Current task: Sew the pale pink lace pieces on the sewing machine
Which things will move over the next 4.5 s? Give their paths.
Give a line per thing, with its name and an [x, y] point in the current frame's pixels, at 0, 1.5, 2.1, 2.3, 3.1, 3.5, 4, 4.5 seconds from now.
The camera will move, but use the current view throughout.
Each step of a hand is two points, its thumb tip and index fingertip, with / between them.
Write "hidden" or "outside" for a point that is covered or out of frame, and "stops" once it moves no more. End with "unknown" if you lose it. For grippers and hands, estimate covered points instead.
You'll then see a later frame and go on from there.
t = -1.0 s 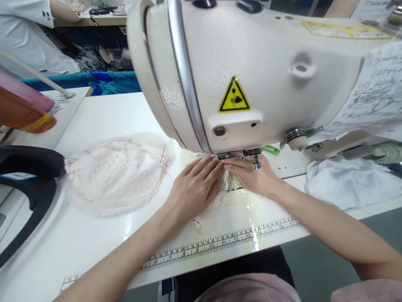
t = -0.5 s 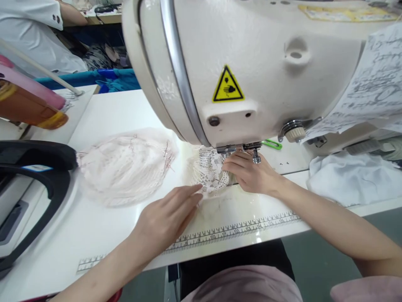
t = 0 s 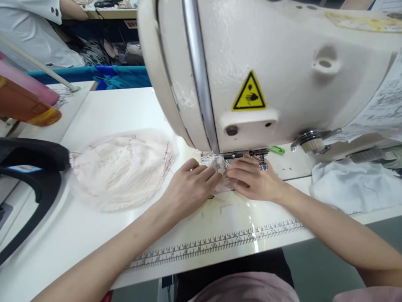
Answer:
left hand: [204, 177]/[215, 182] [214, 183]/[227, 165] [207, 182]/[224, 167] [205, 182]/[223, 166] [214, 180]/[220, 162] [215, 180]/[222, 164] [216, 177]/[222, 162] [217, 179]/[222, 175]
right hand: [234, 178]/[227, 179] [235, 171]/[230, 175] [232, 174]/[222, 178] [231, 173]/[221, 176] [235, 171]/[226, 176] [239, 168]/[229, 171] [240, 163]/[232, 167] [240, 165]/[229, 167]

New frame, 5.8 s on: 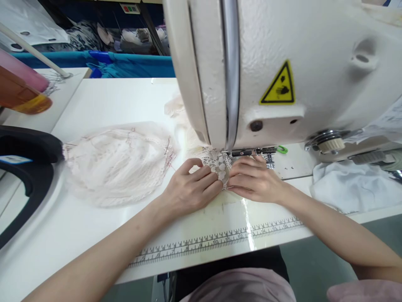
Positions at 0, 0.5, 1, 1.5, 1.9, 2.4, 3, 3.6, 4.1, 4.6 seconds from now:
pale pink lace piece: [215, 166] [217, 169] [218, 171] [218, 172] [220, 172] [221, 175] [215, 160] [208, 155] [200, 152] [194, 151]
left hand: [219, 182]/[214, 188] [222, 185]/[229, 163] [216, 182]/[227, 164] [220, 182]/[229, 162] [221, 183]/[230, 162] [223, 183]/[231, 161] [220, 177]/[224, 173] [220, 170]/[222, 168] [220, 171]/[227, 161] [219, 171]/[228, 160]
right hand: [230, 187]/[229, 185] [231, 183]/[225, 187] [225, 183]/[223, 188] [232, 179]/[225, 185] [239, 171]/[231, 179] [241, 165]/[239, 168] [233, 173]/[225, 178] [233, 168]/[223, 172] [237, 161]/[229, 164] [236, 160]/[228, 157]

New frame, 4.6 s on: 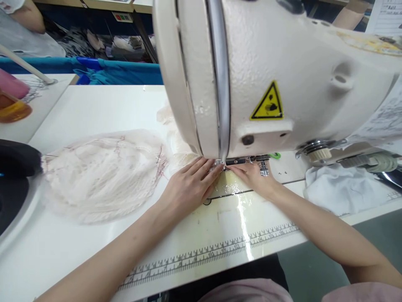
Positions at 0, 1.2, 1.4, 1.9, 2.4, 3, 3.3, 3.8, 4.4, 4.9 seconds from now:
pale pink lace piece: [106, 176] [106, 176] [106, 176] [106, 176] [96, 169] [100, 184] [40, 203] [228, 215] [220, 204] [220, 202]
left hand: [215, 179]/[223, 167] [215, 178]/[220, 165] [215, 177]/[219, 163] [215, 177]/[219, 163] [160, 167]/[154, 167] [82, 162]/[92, 163] unknown

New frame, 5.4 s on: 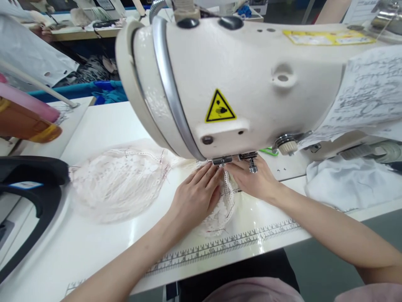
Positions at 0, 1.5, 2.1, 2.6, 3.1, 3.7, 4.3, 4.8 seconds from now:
pale pink lace piece: [218, 201] [209, 184] [210, 181] [210, 180] [207, 179] [204, 173] stops
left hand: [221, 187]/[226, 169] [214, 195]/[218, 193] [216, 199]/[222, 187] [218, 194]/[224, 184] [217, 194]/[219, 189] [203, 188]/[211, 181] [211, 186]/[218, 170] [215, 185]/[221, 171]
right hand: [234, 166]/[225, 169] [229, 191]/[223, 192] [229, 187]/[223, 187] [230, 179]/[226, 180] [226, 188]/[221, 190] [222, 185]/[214, 190] [226, 178]/[220, 181] [231, 174]/[228, 177]

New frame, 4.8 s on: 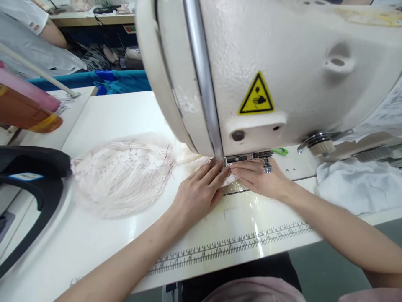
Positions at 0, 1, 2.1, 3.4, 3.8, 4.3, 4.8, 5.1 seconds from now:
pale pink lace piece: [215, 171] [214, 167] [216, 172] [215, 167] [211, 165] [208, 163] [206, 162] [206, 161]
left hand: [223, 183]/[229, 168] [218, 179]/[223, 177] [221, 183]/[226, 166] [217, 184]/[228, 170] [214, 180]/[222, 167] [216, 179]/[224, 167] [221, 180]/[224, 166] [221, 178]/[225, 166]
right hand: [240, 172]/[235, 175] [231, 175]/[224, 180] [232, 177]/[227, 181] [239, 171]/[228, 172] [233, 174]/[225, 178] [234, 172]/[225, 177] [235, 172]/[224, 177] [240, 166]/[232, 172]

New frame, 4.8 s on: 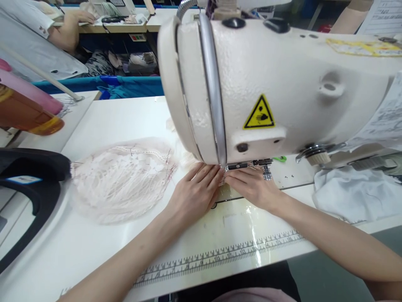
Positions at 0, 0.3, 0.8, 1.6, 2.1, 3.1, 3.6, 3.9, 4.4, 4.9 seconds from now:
pale pink lace piece: [207, 168] [207, 167] [202, 164] [193, 162] [190, 160] [203, 163] [211, 165] [211, 165] [211, 165] hidden
pale pink lace piece: [123, 180] [123, 180] [123, 180] [123, 180] [123, 180] [123, 180] [151, 205] [223, 223] [225, 210] [224, 204]
right hand: [235, 178]/[225, 183] [240, 173]/[233, 178] [238, 171]/[226, 172] [231, 181]/[228, 174] [229, 181]/[228, 171] [237, 171]/[238, 172] [237, 171]/[237, 169] [242, 172]/[232, 170] [247, 175]/[236, 179] [244, 177]/[232, 179]

